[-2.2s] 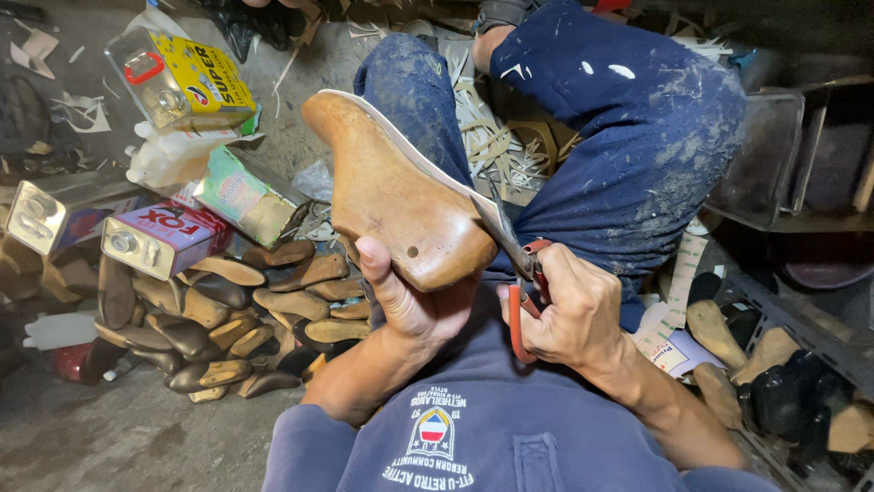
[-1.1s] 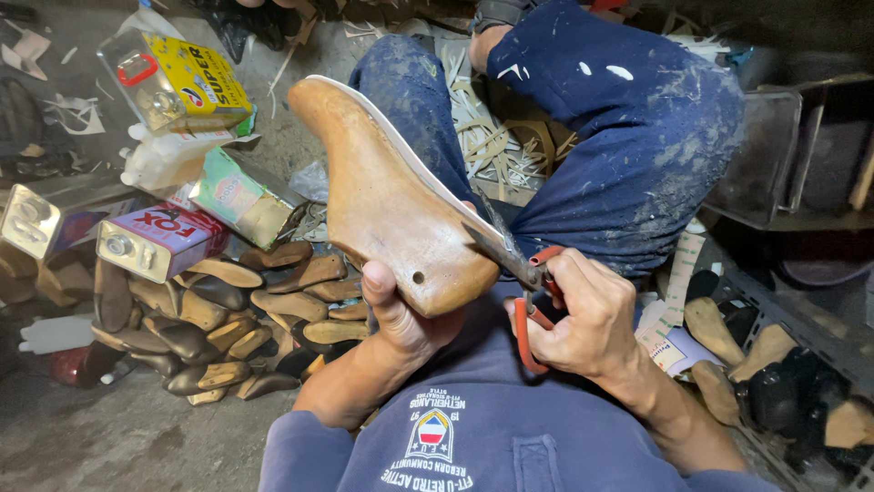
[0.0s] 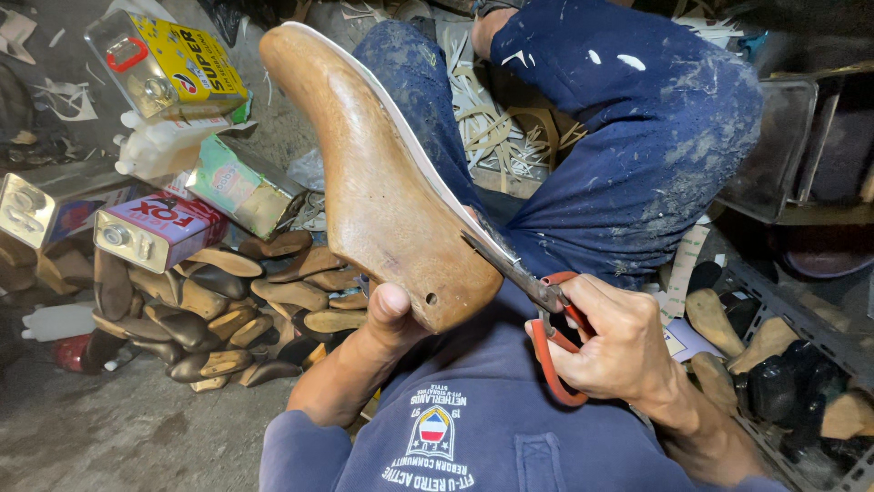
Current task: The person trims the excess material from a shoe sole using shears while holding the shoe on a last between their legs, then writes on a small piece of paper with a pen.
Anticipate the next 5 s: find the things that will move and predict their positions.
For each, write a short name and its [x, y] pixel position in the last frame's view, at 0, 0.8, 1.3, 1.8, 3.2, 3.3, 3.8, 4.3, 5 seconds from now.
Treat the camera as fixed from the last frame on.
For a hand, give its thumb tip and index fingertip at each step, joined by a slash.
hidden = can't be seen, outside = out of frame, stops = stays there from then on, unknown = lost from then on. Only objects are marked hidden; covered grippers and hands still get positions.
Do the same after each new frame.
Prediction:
wooden shoe last with white sole: [382, 189] [414, 165] [428, 163] [434, 168] [429, 175] [429, 175] [443, 181] [452, 187] [457, 193]
red-handled shears: [546, 297] [559, 309] [545, 308] [554, 320] [553, 317] [554, 317] [554, 315] [551, 308] [557, 301]
left hand: [400, 289]/[439, 201] [444, 287]/[451, 207] [465, 280]/[459, 208] [452, 324]/[470, 221] [405, 237]/[436, 167] [409, 240]/[438, 166] [424, 247]/[454, 170] [439, 241]/[448, 165] [448, 245]/[456, 169]
right hand: [529, 324]/[559, 318] [541, 339]/[573, 338] [525, 343]/[532, 339] [536, 339]/[575, 354] [532, 340]/[554, 344] [532, 340]/[553, 343] [535, 333]/[554, 339] [529, 328]/[542, 336] [545, 322]/[563, 331]

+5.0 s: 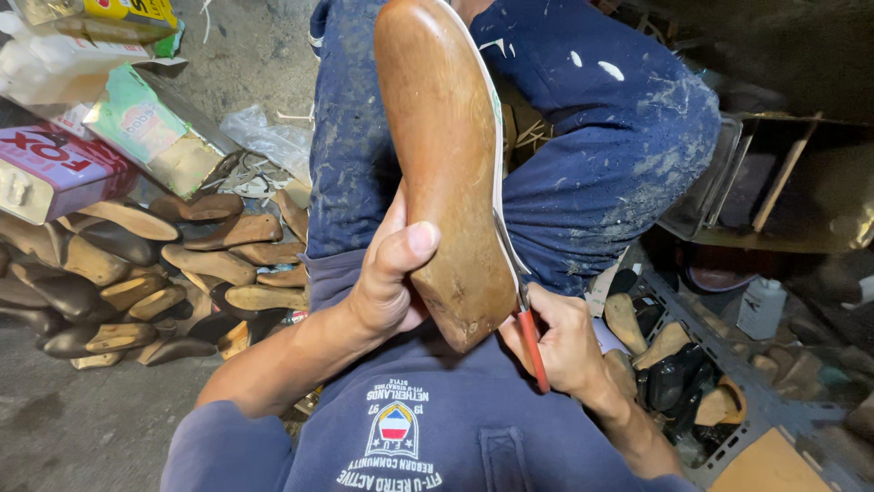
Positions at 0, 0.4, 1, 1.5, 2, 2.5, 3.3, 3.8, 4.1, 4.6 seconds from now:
wooden shoe last with white sole: [449, 175] [462, 185] [470, 189] [467, 191] [464, 190] [472, 194] [472, 206] [479, 206] [485, 207] [492, 220]
red-handled shears: [523, 298] [527, 302] [534, 309] [536, 312] [537, 314] [538, 332] [539, 349] [538, 347] [543, 349] hidden
left hand: [437, 231]/[447, 149] [448, 242]/[460, 161] [452, 240]/[464, 167] [450, 240]/[468, 173] [444, 223]/[474, 172] [453, 231]/[474, 173] [456, 251]/[473, 185] [457, 237]/[480, 182] [465, 242]/[485, 183] [473, 255]/[490, 192]
right hand: [509, 318]/[525, 328] [503, 316]/[518, 329] [503, 316]/[520, 326] [508, 316]/[528, 327] [505, 309]/[531, 321] [504, 304]/[524, 315] [511, 304]/[523, 311] [501, 303]/[511, 295] [509, 306]/[523, 304] [507, 294]/[533, 297]

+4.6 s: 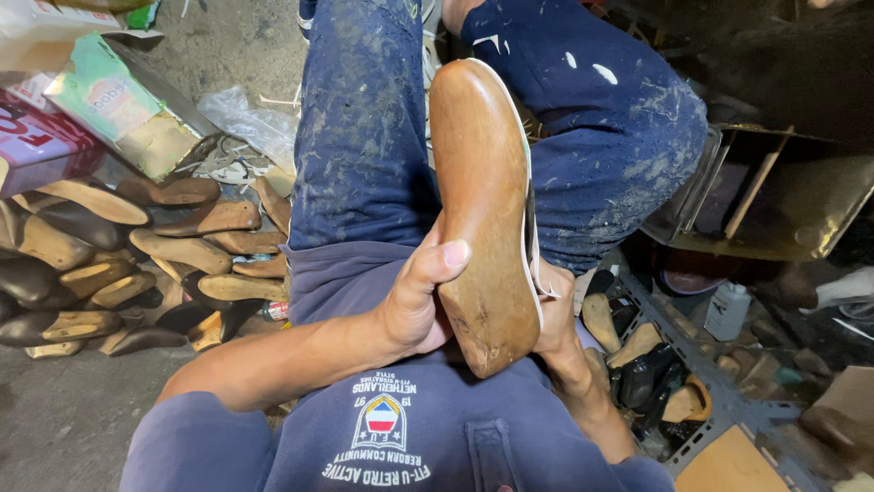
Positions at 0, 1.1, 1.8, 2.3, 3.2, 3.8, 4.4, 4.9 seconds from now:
wooden shoe last with white sole: [485, 219] [488, 223] [493, 234] [492, 236] [497, 199] [436, 184] [446, 141] [461, 144]
red-handled shears: hidden [535, 249] [541, 244] [547, 248] [553, 245] [556, 277] [544, 261] [545, 258]
left hand: [465, 253]/[482, 190] [476, 260]/[489, 197] [480, 266]/[497, 204] [477, 268]/[499, 204] [448, 269]/[497, 149] [352, 131]/[431, 128] [356, 75]/[435, 87] [367, 84]/[454, 85]
right hand: [495, 293]/[520, 296] [507, 263]/[525, 283] [511, 261]/[524, 274] [519, 269]/[528, 281] [516, 284]/[497, 270] [516, 292]/[511, 278] [471, 307]/[511, 226] [459, 300]/[513, 217]

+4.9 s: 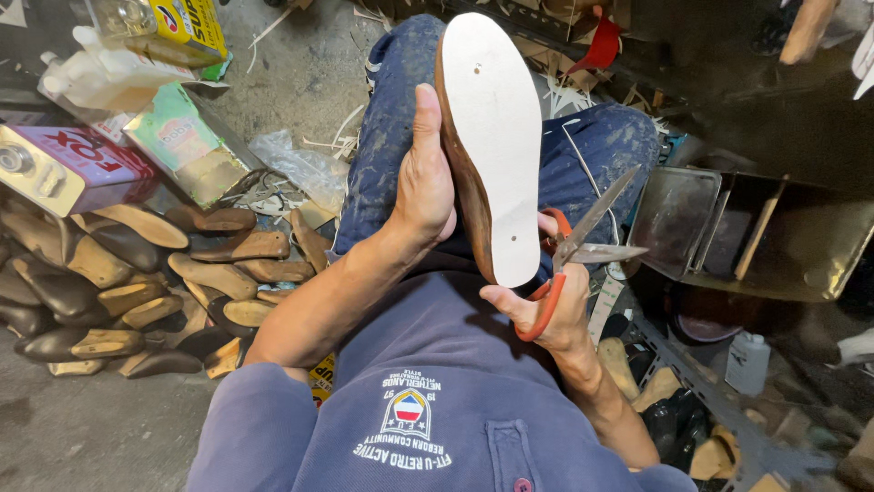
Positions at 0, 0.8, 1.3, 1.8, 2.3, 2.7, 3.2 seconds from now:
wooden shoe last with white sole: [492, 150] [482, 182] [513, 153] [485, 253] [468, 277] [477, 282] [479, 279]
red-handled shears: [564, 251] [542, 223] [566, 226] [532, 268] [519, 270] [517, 275] [556, 245]
left hand: [421, 95]/[486, 106] [459, 161]/[508, 161] [464, 137]/[498, 117] [470, 156]/[481, 127] [465, 217]/[470, 170] [473, 233]/[482, 183] [482, 232]/[493, 182]
right hand: [487, 288]/[535, 218] [546, 280]/[507, 221] [507, 285]/[546, 210] [519, 333]/[503, 283] [498, 294]/[515, 279] [493, 292]/[520, 284] [534, 261]/[550, 258]

